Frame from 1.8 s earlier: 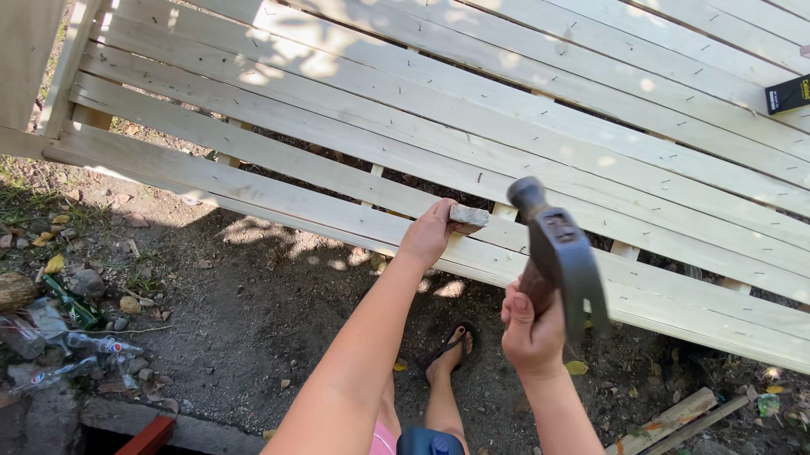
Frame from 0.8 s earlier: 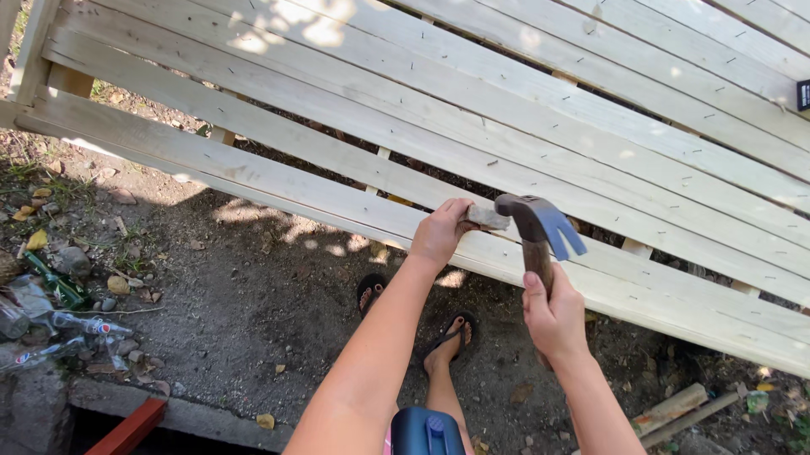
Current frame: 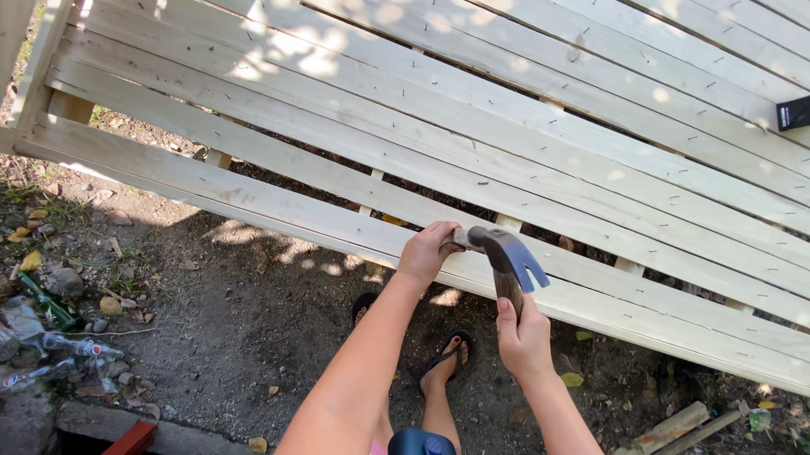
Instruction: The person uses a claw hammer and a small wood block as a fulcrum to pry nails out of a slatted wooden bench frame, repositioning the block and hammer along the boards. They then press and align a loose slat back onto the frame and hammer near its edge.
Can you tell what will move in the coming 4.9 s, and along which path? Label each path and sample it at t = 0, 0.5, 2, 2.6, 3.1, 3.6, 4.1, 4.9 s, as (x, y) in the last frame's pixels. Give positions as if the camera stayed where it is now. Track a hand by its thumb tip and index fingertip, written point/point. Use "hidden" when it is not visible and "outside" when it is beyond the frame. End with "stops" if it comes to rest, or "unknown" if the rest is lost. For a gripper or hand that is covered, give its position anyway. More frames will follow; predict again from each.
claw hammer with wooden handle: (506, 272) (496, 276) (516, 312) (577, 372) (530, 381) (504, 389) (516, 414) (391, 286)
tapered wooden wedge block: (463, 239) (452, 246) (446, 255) (446, 255) (413, 286) (296, 226) (311, 262) (185, 232)
left hand: (463, 241)/(458, 221) (448, 253)/(446, 231) (449, 273)/(429, 250) (422, 309)/(405, 284) (432, 313)/(395, 284) (352, 240)/(303, 219) (327, 264)/(297, 244) (223, 218)/(174, 207)
right hand: (500, 287)/(506, 286) (493, 299)/(495, 302) (514, 334)/(514, 339) (553, 399)/(540, 384) (517, 385)/(516, 401) (480, 389)/(480, 403) (488, 407)/(488, 419) (366, 291)/(372, 301)

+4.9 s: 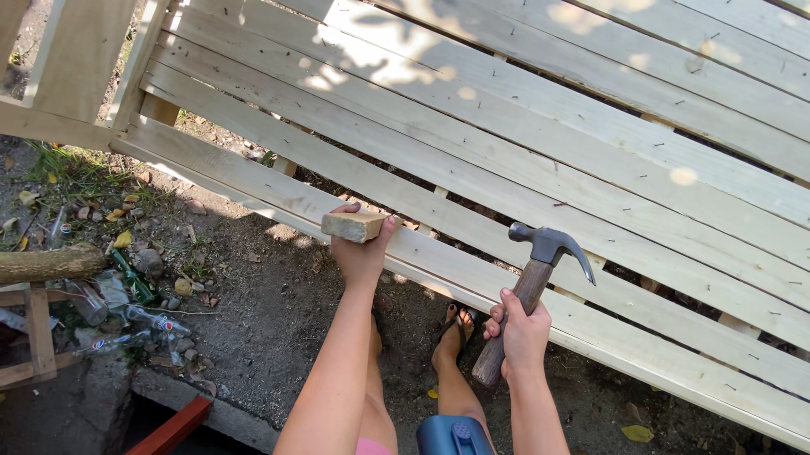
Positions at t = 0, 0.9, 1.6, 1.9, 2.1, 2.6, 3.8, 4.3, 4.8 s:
claw hammer with wooden handle: (528, 288) (411, 242) (405, 181) (372, 159) (371, 185) (427, 235) (401, 249) (391, 268) (357, 254)
tapered wooden wedge block: (356, 226) (309, 167) (335, 160) (319, 160) (314, 167) (347, 170) (340, 176) (248, 195) (261, 171)
long pale wooden slat: (504, 244) (504, 244) (504, 244) (504, 244) (374, 211) (385, 225) stops
left hand: (393, 219)/(358, 208) (328, 165)/(302, 146) (355, 158)/(327, 142) (337, 163)/(305, 146) (332, 162)/(299, 147) (362, 171)/(329, 151) (350, 181)/(317, 159) (261, 192)/(236, 172) (270, 184)/(230, 157)
right hand: (505, 290)/(509, 299) (397, 241)/(398, 253) (399, 179)/(401, 196) (361, 152)/(372, 165) (364, 192)/(373, 205) (417, 238)/(425, 256) (380, 261)/(395, 267) (376, 271)/(379, 292) (342, 259)/(348, 280)

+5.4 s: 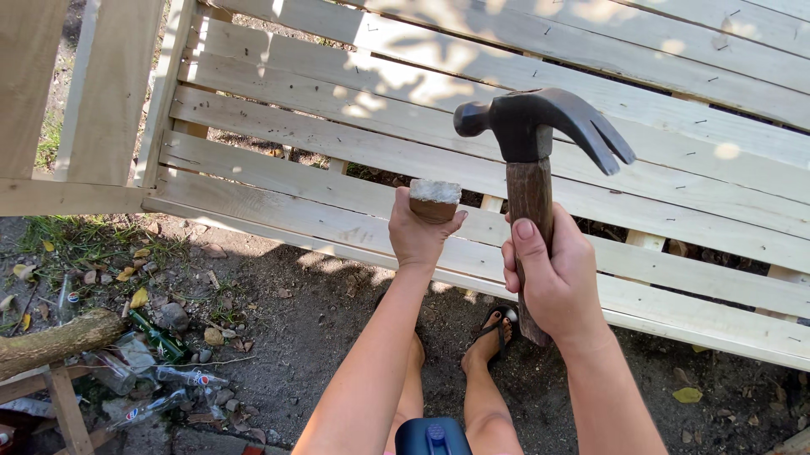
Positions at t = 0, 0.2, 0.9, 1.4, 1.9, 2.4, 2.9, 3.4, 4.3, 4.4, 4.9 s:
claw hammer with wooden handle: (529, 190) (497, 227) (518, 228) (491, 236) (530, 220) (606, 226) (476, 251) (497, 225) (466, 250) (487, 239) (539, 219)
tapered wooden wedge block: (434, 202) (432, 212) (431, 214) (425, 224) (428, 226) (430, 215) (416, 217) (423, 212) (406, 210) (413, 212) (424, 224)
left hand: (468, 212)/(422, 196) (466, 220)/(420, 205) (454, 229)/(410, 207) (449, 234)/(406, 210) (388, 198)/(408, 212) (395, 201)/(405, 210) (383, 203)/(396, 208) (387, 202)/(400, 207) (378, 195)/(389, 200) (375, 194)/(387, 200) (386, 204)/(400, 212)
right hand: (520, 232)/(514, 240) (491, 247)/(506, 251) (494, 264)/(504, 238) (482, 276)/(503, 277) (501, 291)/(508, 277) (524, 282)/(524, 263) (460, 285)/(480, 280) (462, 269)/(471, 275) (450, 278)/(471, 269) (468, 277)/(478, 287) (487, 272)/(479, 267)

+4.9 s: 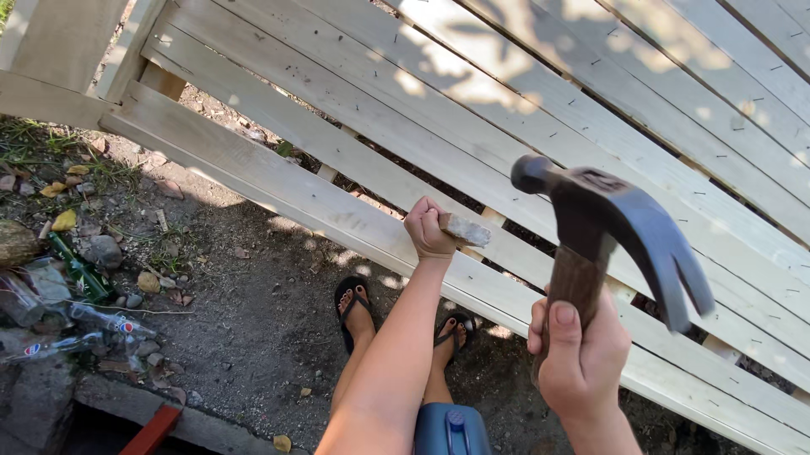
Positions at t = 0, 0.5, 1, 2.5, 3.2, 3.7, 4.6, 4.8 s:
claw hammer with wooden handle: (580, 259) (498, 276) (514, 317) (543, 260) stops
tapered wooden wedge block: (463, 231) (447, 229) (443, 238) (410, 231) stops
left hand: (434, 206)/(443, 215) (428, 207)/(438, 213) (419, 214)/(430, 220) (471, 314)/(483, 264) (446, 312)/(474, 275) (451, 310)/(476, 271) (467, 323)/(480, 282) (449, 286)/(412, 259)
right hand: (555, 299)/(539, 291) (496, 306)/(504, 314) (507, 336)/(512, 338) (484, 322)/(516, 279) (472, 321)/(496, 285) (472, 319)/(496, 281) (475, 322)/(504, 276) (477, 320)/(507, 272)

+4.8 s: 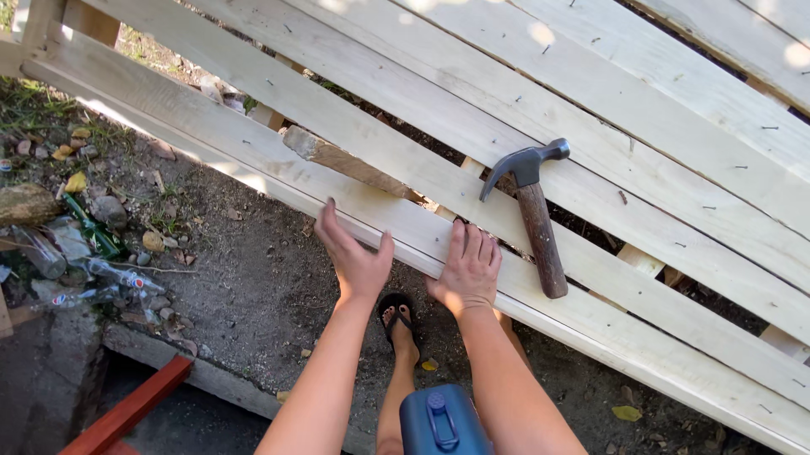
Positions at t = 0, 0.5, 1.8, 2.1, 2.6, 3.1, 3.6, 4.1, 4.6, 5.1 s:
claw hammer with wooden handle: (533, 209) (538, 188) (530, 197) (553, 186) (577, 140) (577, 165) (623, 146) (583, 195) (617, 160) (574, 177)
tapered wooden wedge block: (344, 162) (353, 147) (384, 192) (421, 177) (360, 211) (417, 137) (451, 103) (454, 82) (443, 84) (435, 82)
left hand: (385, 234)/(330, 200) (389, 144)/(345, 130) (419, 171)/(378, 162) (453, 169)/(412, 155) (386, 184)/(329, 186) (457, 119)/(403, 111) (488, 99)/(434, 92) (477, 84)/(431, 74) (473, 88)/(426, 82) (469, 86)/(421, 78)
right hand: (429, 276)/(461, 220) (509, 227)/(552, 191) (520, 203)/(529, 216) (544, 199)/(554, 211) (577, 129)/(563, 146) (568, 155)/(564, 174) (624, 134)/(624, 149) (591, 173)/(593, 190) (607, 141)/(609, 159) (581, 155)/(587, 169)

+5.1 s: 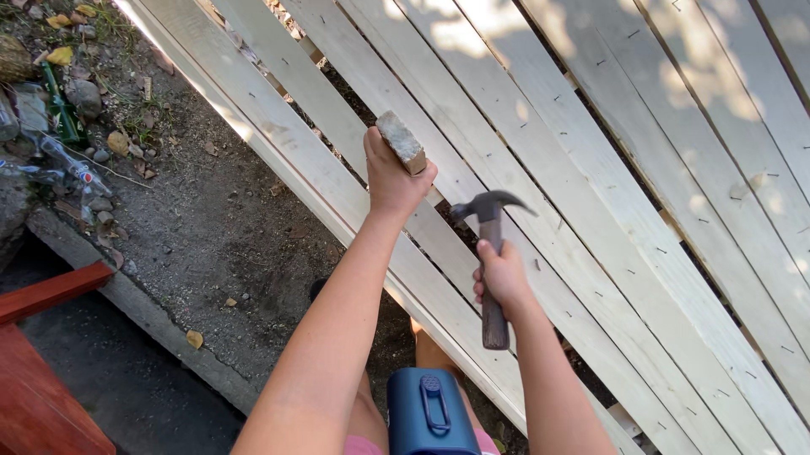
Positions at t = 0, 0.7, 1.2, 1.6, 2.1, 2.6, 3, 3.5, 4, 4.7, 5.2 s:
claw hammer with wooden handle: (491, 249) (508, 227) (480, 221) (450, 239) (427, 260) (369, 262) (378, 242) (456, 188) (443, 181) (519, 142) (418, 177)
tapered wooden wedge block: (401, 143) (395, 147) (345, 132) (290, 189) (328, 190) (353, 180) (363, 165) (354, 165) (396, 137) (383, 145) (382, 151)
left hand: (423, 158)/(389, 138) (419, 160)/(381, 134) (378, 126)/(310, 107) (329, 178)/(296, 165) (369, 203)/(309, 177) (390, 205)/(328, 167) (392, 196)/(336, 155) (302, 140)/(358, 147) (353, 108)/(390, 121) (340, 122)/(378, 130) (344, 129)/(376, 141)
right hand: (485, 240)/(486, 252) (489, 222)/(488, 236) (470, 244)/(480, 236) (436, 243)/(446, 247) (415, 259)/(425, 272) (347, 273)/(378, 263) (361, 258)/(384, 250) (430, 221)/(437, 222) (431, 196)/(450, 195) (446, 173)/(464, 161) (408, 194)/(427, 195)

